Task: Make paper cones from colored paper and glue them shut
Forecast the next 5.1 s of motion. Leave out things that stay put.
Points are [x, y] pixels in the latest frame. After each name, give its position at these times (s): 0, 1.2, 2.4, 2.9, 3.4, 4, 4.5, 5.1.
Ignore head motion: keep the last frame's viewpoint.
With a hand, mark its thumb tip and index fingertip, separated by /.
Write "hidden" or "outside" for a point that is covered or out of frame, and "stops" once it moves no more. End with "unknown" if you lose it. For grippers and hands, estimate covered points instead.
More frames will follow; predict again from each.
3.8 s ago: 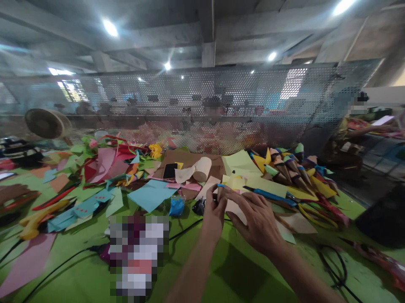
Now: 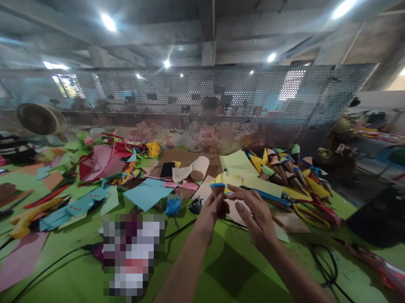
right hand: [236, 203]/[229, 201] [228, 212]/[223, 199] [228, 210]/[223, 206] [228, 211]/[223, 205] [225, 211]/[222, 203] [224, 211]/[221, 202] [224, 212]/[221, 200] [227, 208]/[225, 201]

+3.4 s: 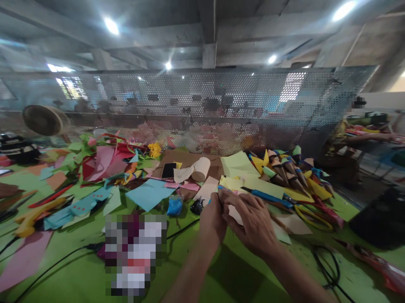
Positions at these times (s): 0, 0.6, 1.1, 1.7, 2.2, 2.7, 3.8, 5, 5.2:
left hand: [227, 204]/[223, 205] [225, 204]/[223, 204] [224, 204]/[225, 204] [221, 204]/[224, 204] [221, 204]/[225, 204] [222, 207]/[227, 203] [220, 203]/[221, 202] [228, 195]/[221, 203] [228, 195]/[222, 203]

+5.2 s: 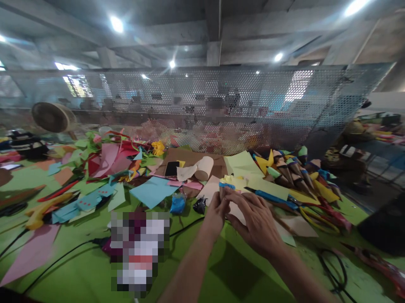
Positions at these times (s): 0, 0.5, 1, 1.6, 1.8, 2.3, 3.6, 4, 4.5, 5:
left hand: [232, 195]/[226, 202] [229, 192]/[229, 202] [230, 191]/[227, 202] [225, 189]/[229, 201] [225, 190]/[229, 203] [225, 189]/[235, 200] [223, 189]/[234, 199] [224, 189]/[228, 198] [224, 188]/[231, 200] [224, 188]/[233, 197]
right hand: [231, 212]/[224, 197] [232, 212]/[226, 195] [230, 211]/[227, 196] [231, 211]/[226, 195] [232, 211]/[226, 195] [235, 208]/[232, 189] [235, 209]/[232, 190] [232, 210]/[228, 193] stops

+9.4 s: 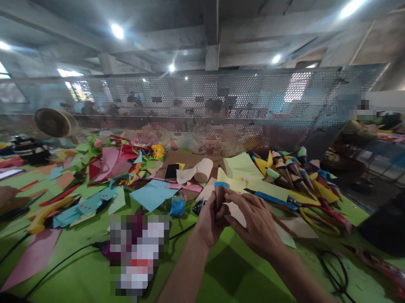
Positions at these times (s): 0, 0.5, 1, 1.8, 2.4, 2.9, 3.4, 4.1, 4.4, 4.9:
brown paper cone with blue band and yellow top: [220, 191] [221, 189] [228, 191] [241, 192] [233, 187] [259, 185] hidden hidden hidden hidden
left hand: [218, 189]/[222, 201] [218, 189]/[230, 200] [234, 199]/[228, 198] [246, 207]/[247, 208] [235, 198]/[233, 199] [240, 205]/[236, 202] [250, 214]/[247, 213] [248, 214]/[244, 214] [243, 205]/[242, 207] [238, 200]/[243, 198]
right hand: [229, 213]/[225, 199] [233, 209]/[232, 191] [233, 202]/[231, 193] [238, 201]/[230, 194] [237, 199]/[231, 196] [248, 190]/[245, 191] unknown

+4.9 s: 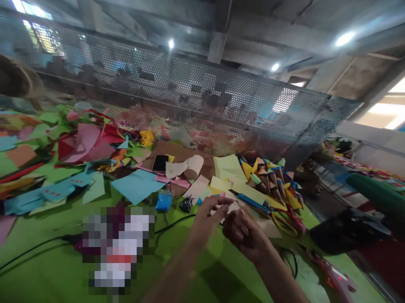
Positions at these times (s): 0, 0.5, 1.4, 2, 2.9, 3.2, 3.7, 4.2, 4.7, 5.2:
left hand: [229, 205]/[233, 203] [239, 225]/[247, 229] [240, 223]/[246, 230] [241, 216]/[242, 220] [230, 215]/[233, 218] [224, 210]/[227, 211] [231, 212]/[234, 214] [232, 214]/[234, 218] [226, 214]/[231, 216] [231, 213]/[233, 216]
right hand: [240, 210]/[245, 232] [236, 220]/[241, 256] [239, 220]/[240, 258] [238, 217]/[244, 256] [232, 216]/[247, 250] stops

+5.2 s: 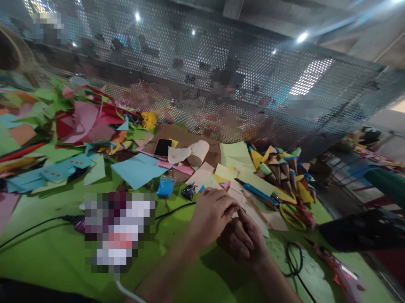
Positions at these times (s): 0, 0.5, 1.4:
left hand: [237, 206]/[239, 209] [226, 195]/[228, 206] [208, 185]/[209, 178]
right hand: [237, 207]/[251, 247] [234, 207]/[234, 231] [245, 202]/[245, 216]

